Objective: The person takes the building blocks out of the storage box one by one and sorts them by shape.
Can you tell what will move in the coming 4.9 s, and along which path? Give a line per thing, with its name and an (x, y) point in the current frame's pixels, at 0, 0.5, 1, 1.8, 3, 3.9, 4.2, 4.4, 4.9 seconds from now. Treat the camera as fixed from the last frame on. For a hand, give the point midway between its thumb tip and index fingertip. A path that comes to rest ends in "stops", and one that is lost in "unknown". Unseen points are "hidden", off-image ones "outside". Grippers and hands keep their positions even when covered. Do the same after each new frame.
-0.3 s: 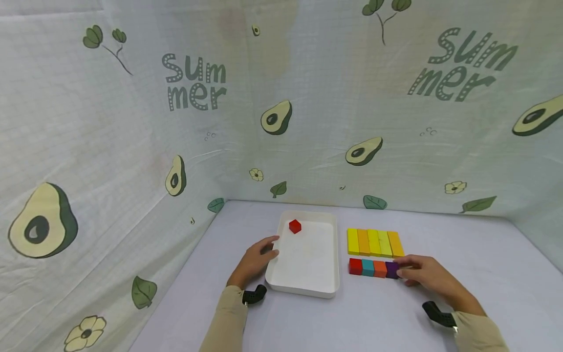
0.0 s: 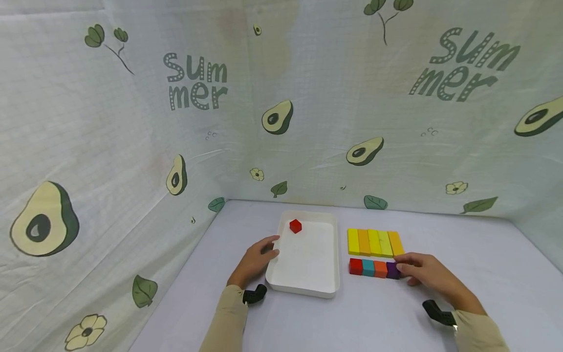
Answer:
red cube block: (296, 226) (296, 226) (296, 226) (296, 226) (296, 226) (297, 225) (301, 223) (305, 222) (310, 222)
right hand: (400, 265) (390, 243) (362, 227) (327, 220) (301, 227) (302, 228) (306, 225) (309, 222) (315, 222)

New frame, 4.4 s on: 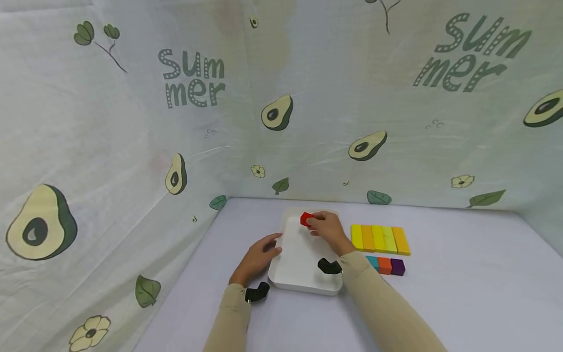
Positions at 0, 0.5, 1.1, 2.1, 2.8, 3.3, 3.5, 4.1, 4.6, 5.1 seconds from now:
red cube block: (307, 220) (312, 220) (325, 228) (378, 241) (401, 249) (409, 252) (411, 253) (416, 259) (416, 263) (416, 267)
right hand: (311, 220) (317, 219) (331, 227) (387, 239) (411, 247) (419, 249) (421, 251) (426, 257) (425, 261) (426, 265)

